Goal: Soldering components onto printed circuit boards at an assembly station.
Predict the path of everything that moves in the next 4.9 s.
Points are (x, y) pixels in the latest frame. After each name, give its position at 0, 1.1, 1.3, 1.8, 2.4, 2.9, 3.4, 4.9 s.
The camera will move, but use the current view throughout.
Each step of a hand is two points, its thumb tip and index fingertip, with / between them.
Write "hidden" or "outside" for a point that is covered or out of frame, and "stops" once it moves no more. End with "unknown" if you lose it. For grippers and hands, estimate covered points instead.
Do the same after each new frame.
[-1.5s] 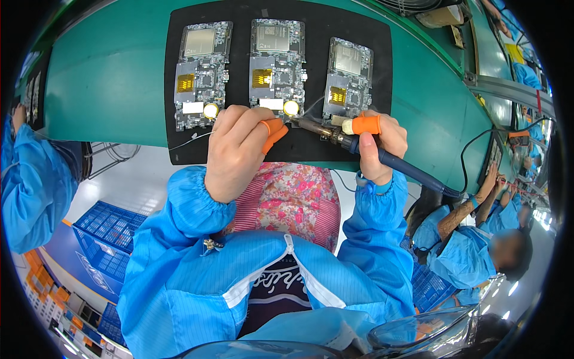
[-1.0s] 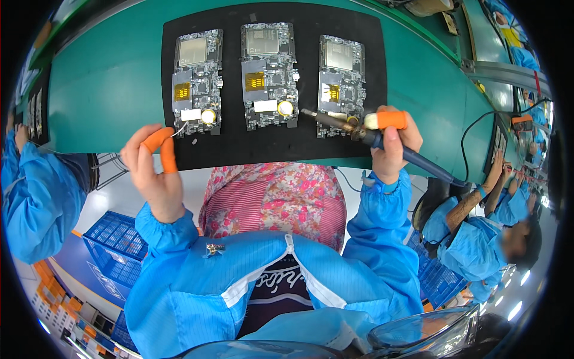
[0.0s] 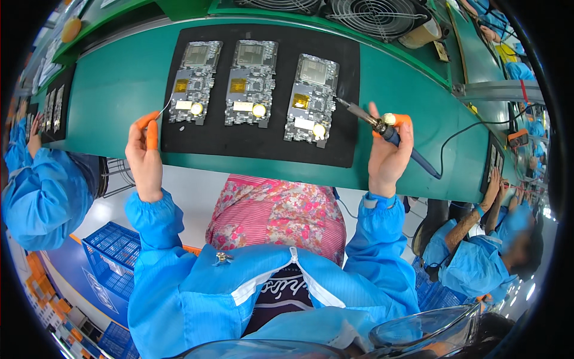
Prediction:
soldering iron with dark blue handle: (390, 134) (384, 165) (383, 165) (384, 166) (384, 166) (380, 166) (380, 166) (435, 185)
thin solder wire: (166, 107) (303, 148) (308, 145) (295, 150) (299, 150) (300, 147) (309, 143) hidden
black tray with three circuit boards: (258, 92) (261, 93) (261, 93) (261, 93) (261, 93) (261, 93) (261, 93) (332, 101)
left hand: (156, 129)/(160, 119) (292, 155)/(287, 150) (295, 154)/(293, 147) (290, 155)/(285, 139) (280, 160)/(282, 150) (284, 157)/(283, 147) (292, 152)/(291, 146) (225, 154)/(217, 128)
right hand: (407, 124)/(392, 120) (378, 150)/(375, 144) (378, 152)/(375, 146) (379, 153)/(375, 144) (387, 154)/(381, 146) (373, 152)/(369, 144) (372, 151)/(370, 144) (451, 186)/(444, 176)

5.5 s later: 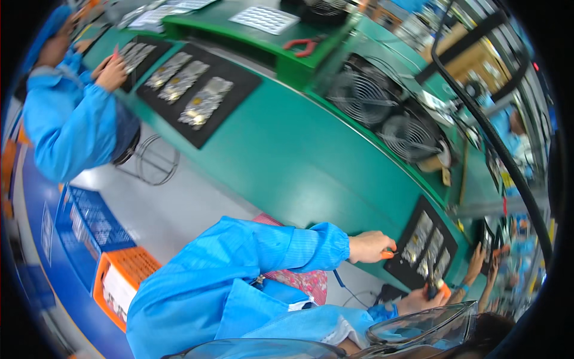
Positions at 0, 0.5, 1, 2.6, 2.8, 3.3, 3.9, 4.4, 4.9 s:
soldering iron with dark blue handle: (432, 289) (420, 266) (405, 242) (343, 215) (336, 210) (326, 212) (326, 211) (334, 212) (321, 211)
black tray with three circuit boards: (425, 247) (431, 235) (431, 235) (431, 235) (431, 235) (431, 235) (431, 235) (431, 235) hidden
black tray with three circuit boards: (197, 92) (197, 92) (192, 88) (315, 179) stops
left hand: (387, 255)/(390, 249) (211, 153)/(188, 150) (192, 143)/(196, 144) (252, 185)/(258, 179) (256, 192)/(257, 184) (254, 193)/(255, 184) (266, 190)/(266, 182) (243, 185)/(246, 175) (251, 189)/(256, 179)
right hand: (434, 289)/(442, 290) (405, 251)/(416, 252) (410, 255)/(421, 256) (349, 203)/(344, 199) (335, 195)/(331, 191) (320, 198)/(320, 194) (323, 198)/(321, 194) (330, 199)/(332, 193) (316, 200)/(317, 195)

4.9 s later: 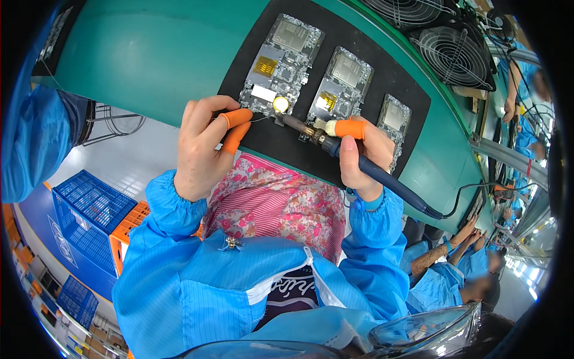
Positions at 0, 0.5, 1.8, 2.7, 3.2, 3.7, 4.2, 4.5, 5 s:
soldering iron with dark blue handle: (350, 154) (349, 156) (392, 181) (392, 183) (392, 184) (393, 186) (387, 185) (386, 184) (418, 190)
thin solder wire: (259, 119) (268, 118) (320, 148) (321, 148) (331, 146) (316, 148) (317, 147) (326, 144) (344, 161)
left hand: (240, 127)/(245, 113) (254, 123)/(251, 112) (302, 155)/(302, 147) (300, 157)/(305, 149) (307, 154)/(316, 149) (295, 154)/(303, 144) (298, 153)/(305, 145) (305, 150)/(309, 147) (322, 160)/(334, 143)
right hand: (342, 138)/(341, 129) (343, 138)/(340, 127) (392, 171)/(392, 158) (390, 172)/(391, 163) (390, 172)/(389, 161) (394, 175)/(391, 164) (386, 174)/(380, 160) (384, 173)/(380, 159) (431, 184)/(422, 169)

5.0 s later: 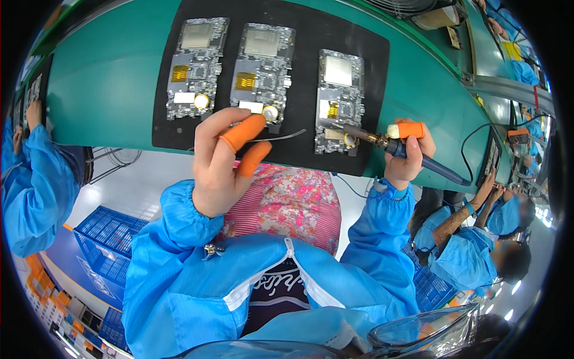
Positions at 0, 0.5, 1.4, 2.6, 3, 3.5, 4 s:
soldering iron with dark blue handle: (402, 150) (410, 165) (408, 163) (405, 165) (404, 166) (419, 169) (443, 174)
thin solder wire: (280, 138) (336, 154) (344, 148) (337, 149) (335, 149) hidden hidden
black tray with three circuit boards: (269, 83) (269, 83) (269, 83) (269, 83) (269, 83) (269, 83) (288, 83)
left hand: (260, 144)/(255, 123) (313, 163)/(309, 160) (325, 163)/(330, 153) (318, 157)/(321, 152) (318, 155)/(320, 149) (146, 117)/(139, 102) (178, 139)/(164, 107)
right hand: (415, 139)/(401, 124) (420, 157)/(406, 143) (409, 157)/(407, 135) (409, 156)/(396, 144) (408, 157)/(396, 145) (431, 164)/(420, 152) (459, 173)/(451, 157)

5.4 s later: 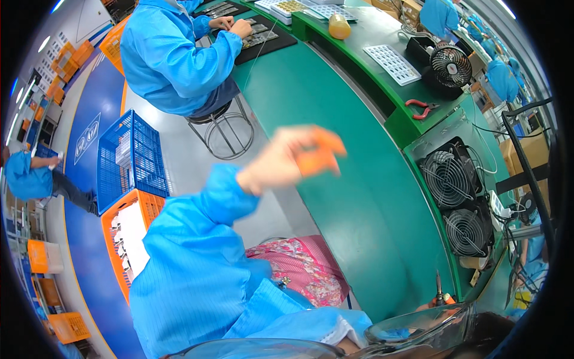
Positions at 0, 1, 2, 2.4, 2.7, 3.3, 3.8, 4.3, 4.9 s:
soldering iron with dark blue handle: (440, 299) hidden hidden hidden (438, 314) (437, 315) (430, 306) (433, 329) (406, 305)
thin solder wire: hidden hidden hidden hidden hidden hidden hidden (366, 301) (355, 275)
black tray with three circuit boards: (262, 38) (262, 38) (262, 38) (262, 38) (262, 38) (262, 38) (306, 128) (375, 234) (377, 240)
left hand: (331, 164)/(341, 151) (260, 14)/(249, 6) (243, 168)/(245, 160) (356, 162)/(374, 99) (355, 244)/(405, 192) (287, 183)/(268, 172) (290, 193)/(298, 200) (377, 312)/(369, 325) (345, 267)/(350, 271)
right hand: (451, 306)/(448, 298) (448, 309)/(443, 303) (444, 315)/(440, 308) (449, 315)/(451, 307) (447, 317)/(446, 310) (446, 317)/(445, 308) (440, 311)/(438, 303) (444, 330)/(443, 321) (416, 302)/(418, 289)

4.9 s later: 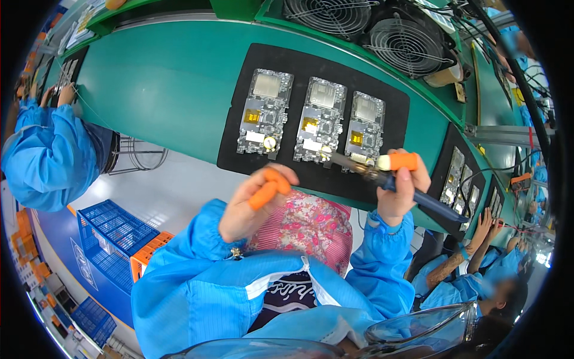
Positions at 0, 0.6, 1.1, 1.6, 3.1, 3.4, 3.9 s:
soldering iron with dark blue handle: (391, 182) (343, 171) (334, 174) (334, 174) (336, 173) (335, 172) (344, 170)
thin solder wire: (312, 178) (263, 161) (264, 157) (270, 154) (265, 157) (267, 155) (252, 155)
left hand: (277, 189)/(289, 187) (246, 170)/(242, 160) (254, 164)/(247, 158) (262, 160)/(255, 155) (253, 167)/(251, 159) (257, 165)/(254, 158) (235, 160)/(236, 151)
right hand: (400, 174)/(394, 154) (339, 159)/(335, 150) (324, 163)/(324, 153) (326, 164)/(327, 154) (327, 162)/(326, 152) (326, 161)/(326, 151) (339, 158)/(334, 148)

